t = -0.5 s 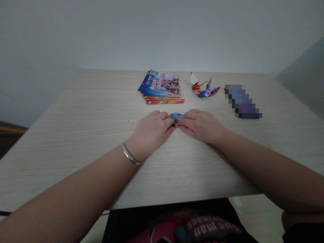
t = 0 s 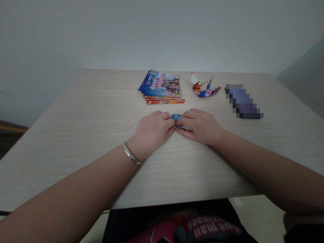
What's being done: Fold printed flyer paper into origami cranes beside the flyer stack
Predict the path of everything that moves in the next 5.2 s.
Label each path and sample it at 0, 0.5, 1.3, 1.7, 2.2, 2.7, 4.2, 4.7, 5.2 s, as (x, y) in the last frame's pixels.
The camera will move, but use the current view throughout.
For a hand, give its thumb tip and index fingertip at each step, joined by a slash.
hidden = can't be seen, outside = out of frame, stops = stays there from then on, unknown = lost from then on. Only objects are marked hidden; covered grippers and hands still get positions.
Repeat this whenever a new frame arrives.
left hand: (174, 127)/(170, 129) (174, 128)/(172, 131) (172, 126)/(171, 126) (171, 129)/(171, 129) (172, 130)/(173, 127) (173, 131)/(176, 125) (173, 129)/(170, 124) (174, 129)/(174, 124) (177, 136)/(176, 129)
right hand: (178, 128)/(179, 127) (181, 128)/(181, 130) (180, 128)/(179, 128) (180, 128)/(182, 129) (182, 125)/(182, 125) (184, 127)/(181, 126) (184, 136)/(178, 137) (182, 131)/(177, 129) (182, 134)/(178, 133)

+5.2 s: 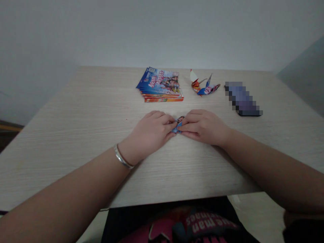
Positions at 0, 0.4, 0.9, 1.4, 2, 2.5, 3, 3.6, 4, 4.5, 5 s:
left hand: (176, 134)/(175, 127) (172, 129)/(176, 125) (172, 134)/(177, 128) (176, 132)/(174, 131) (175, 129)/(172, 130) (175, 129)/(170, 131) (175, 129)/(171, 131) (173, 126)/(170, 128) stops
right hand: (181, 133)/(177, 132) (181, 131)/(180, 129) (182, 128)/(183, 128) (180, 128)/(183, 128) (181, 125)/(183, 127) (180, 128)/(182, 130) (180, 126)/(179, 128) (180, 125)/(185, 127) (180, 126)/(186, 128) (180, 126)/(184, 126) (181, 127)/(184, 123)

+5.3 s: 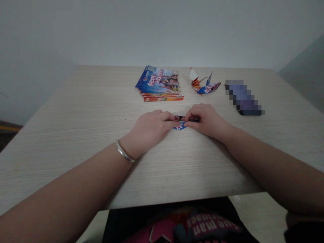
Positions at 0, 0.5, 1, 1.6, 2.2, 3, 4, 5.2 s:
left hand: (172, 127)/(178, 125) (177, 134)/(179, 124) (172, 132)/(177, 124) (173, 131)/(172, 128) (173, 130)/(171, 128) (167, 131)/(164, 131) (170, 122)/(168, 112) (172, 128)/(176, 124)
right hand: (184, 124)/(185, 122) (187, 121)/(181, 123) (191, 122)/(186, 123) (194, 122)/(189, 123) (186, 124)/(179, 121) (191, 122)/(189, 123) (183, 121)/(180, 115) (185, 123)/(183, 127)

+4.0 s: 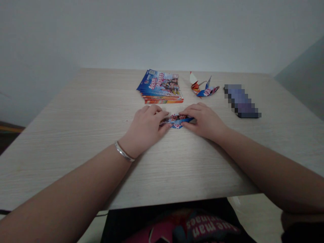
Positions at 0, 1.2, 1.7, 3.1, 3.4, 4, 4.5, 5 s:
left hand: (170, 125)/(168, 115) (171, 130)/(176, 126) (170, 130)/(170, 130) (174, 126)/(171, 128) (171, 125)/(170, 126) (168, 128)/(173, 128) stops
right hand: (182, 123)/(180, 117) (184, 125)/(182, 129) (181, 130)/(179, 131) (178, 126)/(177, 126) stops

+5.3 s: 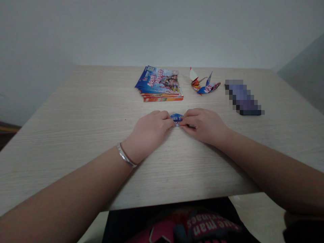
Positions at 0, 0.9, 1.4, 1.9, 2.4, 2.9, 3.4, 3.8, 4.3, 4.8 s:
left hand: (170, 127)/(172, 127) (169, 131)/(167, 134) (168, 131)/(164, 133) (175, 132)/(172, 128) (174, 129)/(170, 127) (174, 127)/(173, 124) (178, 129)/(177, 123) (171, 123)/(175, 120) (177, 127)/(174, 127) (175, 122)/(172, 126)
right hand: (181, 126)/(181, 128) (187, 129)/(185, 130) (190, 130)/(187, 130) (190, 127)/(187, 130) (191, 121)/(179, 124) (184, 124)/(177, 122) (183, 130)/(180, 126) (183, 126)/(180, 123) (183, 122)/(183, 123) (183, 121)/(183, 124)

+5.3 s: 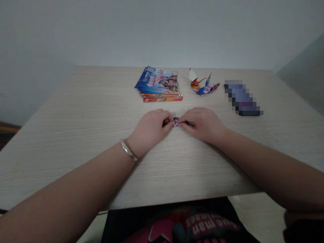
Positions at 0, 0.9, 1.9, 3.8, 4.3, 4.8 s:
left hand: (172, 123)/(171, 125) (170, 126)/(169, 127) (170, 129)/(169, 130) (165, 133)/(163, 134) (170, 132)/(166, 132) unknown
right hand: (181, 123)/(178, 124) (180, 126)/(179, 126) (180, 124)/(180, 126) (190, 127)/(186, 129) (191, 129)/(188, 130) (192, 129)/(190, 130)

